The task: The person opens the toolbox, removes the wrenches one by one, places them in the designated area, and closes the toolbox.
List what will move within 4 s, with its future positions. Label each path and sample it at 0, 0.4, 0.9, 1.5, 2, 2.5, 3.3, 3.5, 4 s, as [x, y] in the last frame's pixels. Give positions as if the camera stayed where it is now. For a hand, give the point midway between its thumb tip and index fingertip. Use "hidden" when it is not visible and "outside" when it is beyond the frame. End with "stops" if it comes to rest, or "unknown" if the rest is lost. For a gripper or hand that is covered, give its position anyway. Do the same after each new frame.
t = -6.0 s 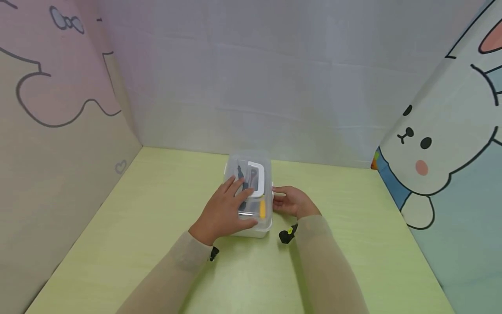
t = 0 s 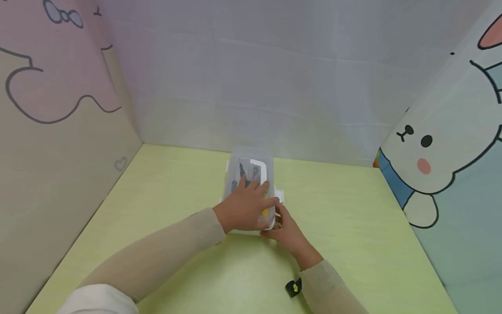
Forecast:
white toolbox with clear lid: [248, 194] [248, 194] [247, 193] [247, 201] [246, 199] [245, 191] [242, 191] [239, 190] [233, 193]
left hand: [272, 211] [270, 211] [267, 205] [259, 207] [250, 200] [236, 185] [208, 182] [195, 182] [174, 187]

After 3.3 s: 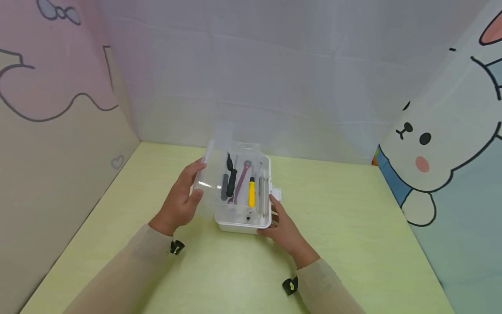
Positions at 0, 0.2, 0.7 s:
left hand: [203, 178] [190, 178] [169, 183]

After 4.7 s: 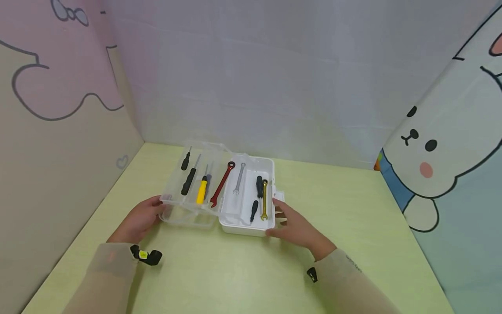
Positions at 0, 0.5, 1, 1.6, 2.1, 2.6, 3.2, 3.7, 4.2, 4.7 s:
red wrench: [222, 183] [222, 183] [222, 183] [222, 183] [222, 183] [221, 185] [222, 186] [226, 189] [227, 182] [232, 179]
right hand: [267, 214] [270, 203] [255, 191] [234, 180] [225, 184] [221, 185] [222, 191] [223, 190] [223, 190] [232, 185]

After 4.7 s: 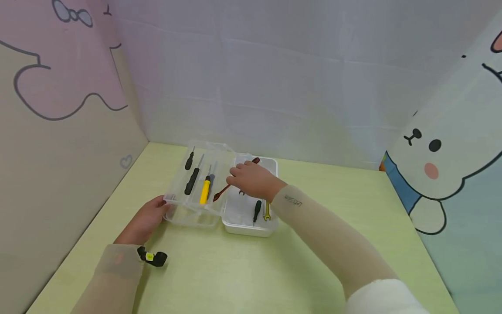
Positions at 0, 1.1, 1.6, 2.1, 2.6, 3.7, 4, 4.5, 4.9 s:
red wrench: [236, 180] [273, 182] [302, 186] [315, 198] [307, 200] [298, 199] [296, 202] stops
right hand: [235, 186] [268, 189] [294, 184] [308, 192] [303, 195] [294, 196] stops

